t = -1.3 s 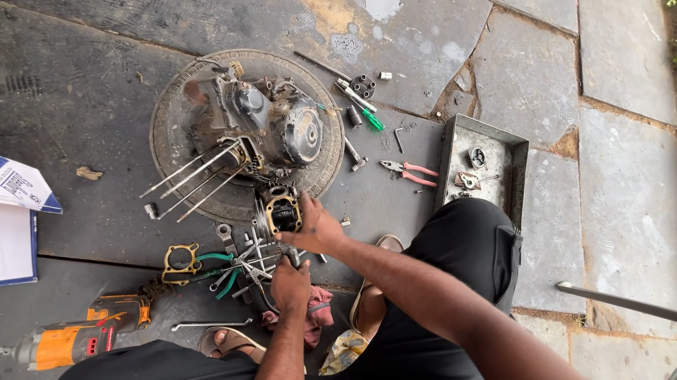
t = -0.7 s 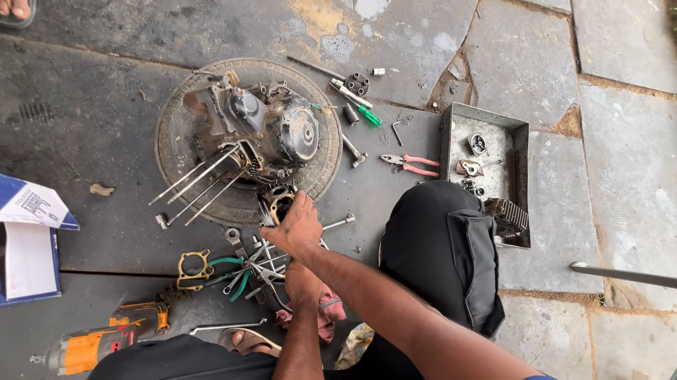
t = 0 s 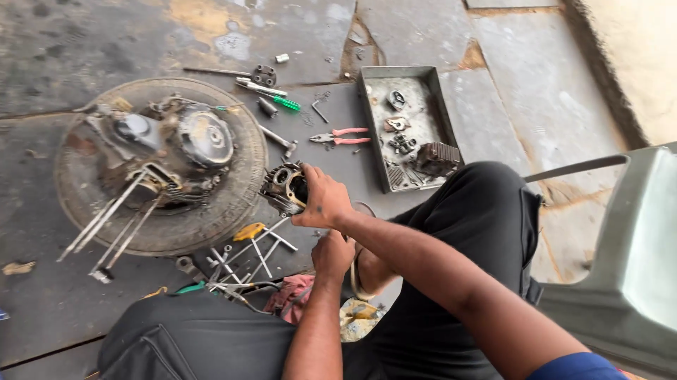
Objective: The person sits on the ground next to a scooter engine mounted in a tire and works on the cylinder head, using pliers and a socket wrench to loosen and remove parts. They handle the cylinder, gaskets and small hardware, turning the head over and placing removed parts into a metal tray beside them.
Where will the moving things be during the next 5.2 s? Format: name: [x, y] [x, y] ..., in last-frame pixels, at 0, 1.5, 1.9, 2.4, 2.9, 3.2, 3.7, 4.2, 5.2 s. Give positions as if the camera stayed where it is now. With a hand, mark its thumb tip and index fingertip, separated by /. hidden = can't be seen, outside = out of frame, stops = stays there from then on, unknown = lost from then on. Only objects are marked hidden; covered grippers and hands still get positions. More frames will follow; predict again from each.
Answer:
cylinder head with intake pipe: [289, 188] [320, 183] stops
red rag: [293, 297] [333, 248] [289, 243] [337, 226] [305, 218] [289, 245] [330, 281] stops
left hand: [351, 240]/[341, 234] [304, 220]/[311, 226] [288, 245]/[286, 238] [309, 223]/[317, 227] [290, 217]/[287, 216] [291, 238]/[281, 240] [243, 208]/[229, 203] [244, 221]/[226, 201] [251, 221]/[237, 204]
right hand: [296, 218]/[305, 164] [320, 200]/[327, 194] [309, 233]/[291, 259] [323, 215]/[320, 230] [329, 185]/[284, 220] [318, 203]/[299, 233] [326, 141]/[319, 147] [337, 146]/[333, 120] [330, 172]/[323, 143]

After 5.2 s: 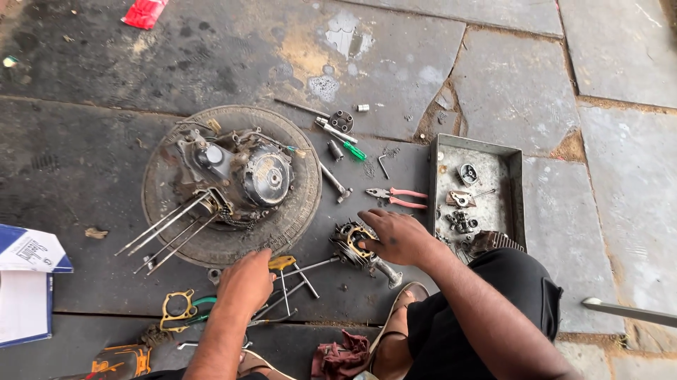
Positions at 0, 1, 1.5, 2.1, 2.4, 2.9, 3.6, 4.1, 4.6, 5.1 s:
silver tubular socket tool: hidden hidden outside [27, 190] [251, 212] [363, 263] [338, 223] [338, 234] [339, 234] hidden
steel hammer: [334, 183] [334, 183] [334, 183] [334, 183] [334, 183] [334, 183] [334, 183] [334, 183] [311, 169] [351, 179]
left hand: [274, 275]/[266, 254] [270, 271]/[267, 250] [239, 225]/[225, 214] [29, 204]/[27, 184] [269, 225]/[258, 219] [370, 284]/[361, 275] [341, 314]/[332, 302] [329, 202]/[329, 199] [335, 193]/[332, 185] [354, 190]/[347, 183]
right hand: [361, 245]/[362, 212] [357, 264]/[367, 242] [356, 264]/[361, 238] [357, 257]/[362, 227] [363, 252]/[368, 223] [360, 261]/[366, 258] [335, 226]/[341, 221] [338, 241]/[342, 225] stops

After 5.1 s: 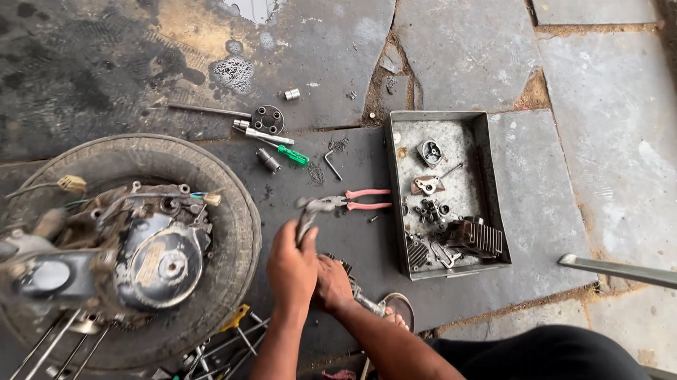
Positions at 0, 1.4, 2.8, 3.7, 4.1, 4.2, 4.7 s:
cylinder head with intake pipe: [333, 277] [328, 292] [329, 287] [330, 286] [331, 287] stops
steel hammer: [306, 223] [286, 288] [251, 297] [286, 291] [301, 295] [284, 289] [275, 323]
left hand: [313, 235]/[302, 225] [290, 328]/[273, 309] [277, 336]/[267, 313] [297, 332]/[287, 315] [293, 333]/[282, 320] [288, 332]/[281, 321] [287, 354]/[278, 345]

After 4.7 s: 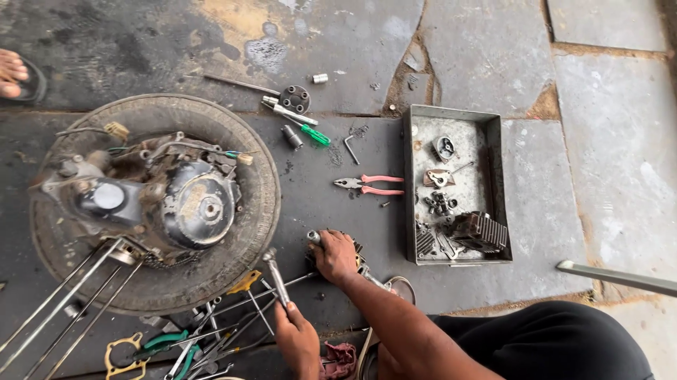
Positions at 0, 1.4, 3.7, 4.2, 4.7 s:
cylinder head with intake pipe: [335, 258] [333, 241] stops
silver tubular socket tool: [314, 237] [312, 237] [336, 236] [340, 243] [327, 256]
steel hammer: [278, 282] [275, 296] [284, 300] stops
left hand: [290, 304]/[281, 298] outside/[294, 351] unknown
right hand: [310, 246]/[316, 239] [310, 235]/[315, 225] [340, 238]/[348, 237] [342, 244]/[352, 246] [326, 260]/[331, 254]

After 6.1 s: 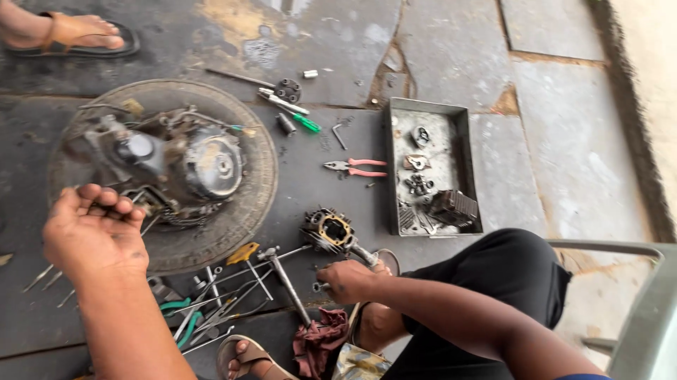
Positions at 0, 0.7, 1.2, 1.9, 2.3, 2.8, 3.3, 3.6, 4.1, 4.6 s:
cylinder head with intake pipe: [329, 230] [329, 230] [326, 219] [325, 219] [325, 220] [319, 217] [320, 212] [323, 214] [327, 216] [326, 210]
silver tubular socket tool: [319, 286] [325, 275] [305, 247] stops
dark valve springs: hidden hidden hidden hidden hidden [313, 205] [339, 220] [331, 236] [330, 238] [334, 230]
left hand: [75, 190]/[98, 192] [296, 225]/[292, 231] [308, 214]/[306, 216] [311, 216]/[309, 219] [312, 219]/[311, 222] [303, 204]/[304, 205] [304, 185]/[304, 186] [303, 209]/[302, 210] [312, 215]/[309, 218] [304, 200]/[303, 203]
right hand: [332, 289]/[322, 278] [325, 288]/[324, 283] [321, 234]/[324, 222] [328, 225]/[329, 225] [331, 224]/[332, 223] [340, 207]/[330, 211] [341, 202]/[333, 208] [324, 222]/[320, 218] [323, 225]/[325, 222] [334, 214]/[325, 216]

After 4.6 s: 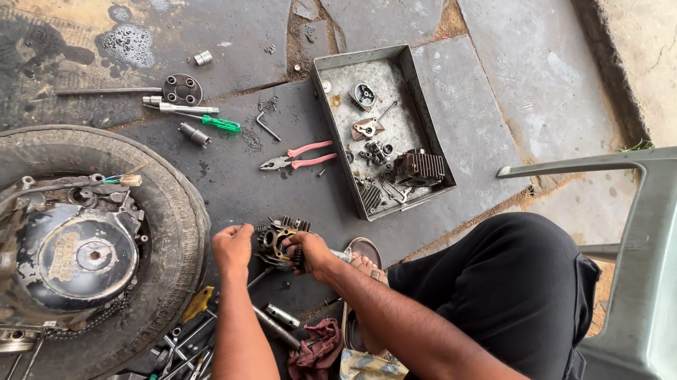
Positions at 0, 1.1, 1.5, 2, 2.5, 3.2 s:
cylinder head with intake pipe: [284, 243] [273, 254] [273, 254] [273, 254] [270, 248] [270, 270]
steel hammer: [274, 325] [274, 325] [274, 325] [274, 325] [274, 325] [215, 330]
dark valve springs: [298, 258] [305, 222] [343, 179] hidden hidden hidden
left hand: [254, 231]/[253, 233] [226, 222]/[229, 217] [219, 268]/[221, 264] [220, 284]/[222, 280] [230, 288]/[232, 287] [278, 315]/[272, 323]
right hand: [293, 240]/[284, 243] [315, 205]/[303, 206] [349, 163]/[345, 163] [341, 143]/[341, 142] [303, 240]/[307, 236] [308, 266]/[291, 245]

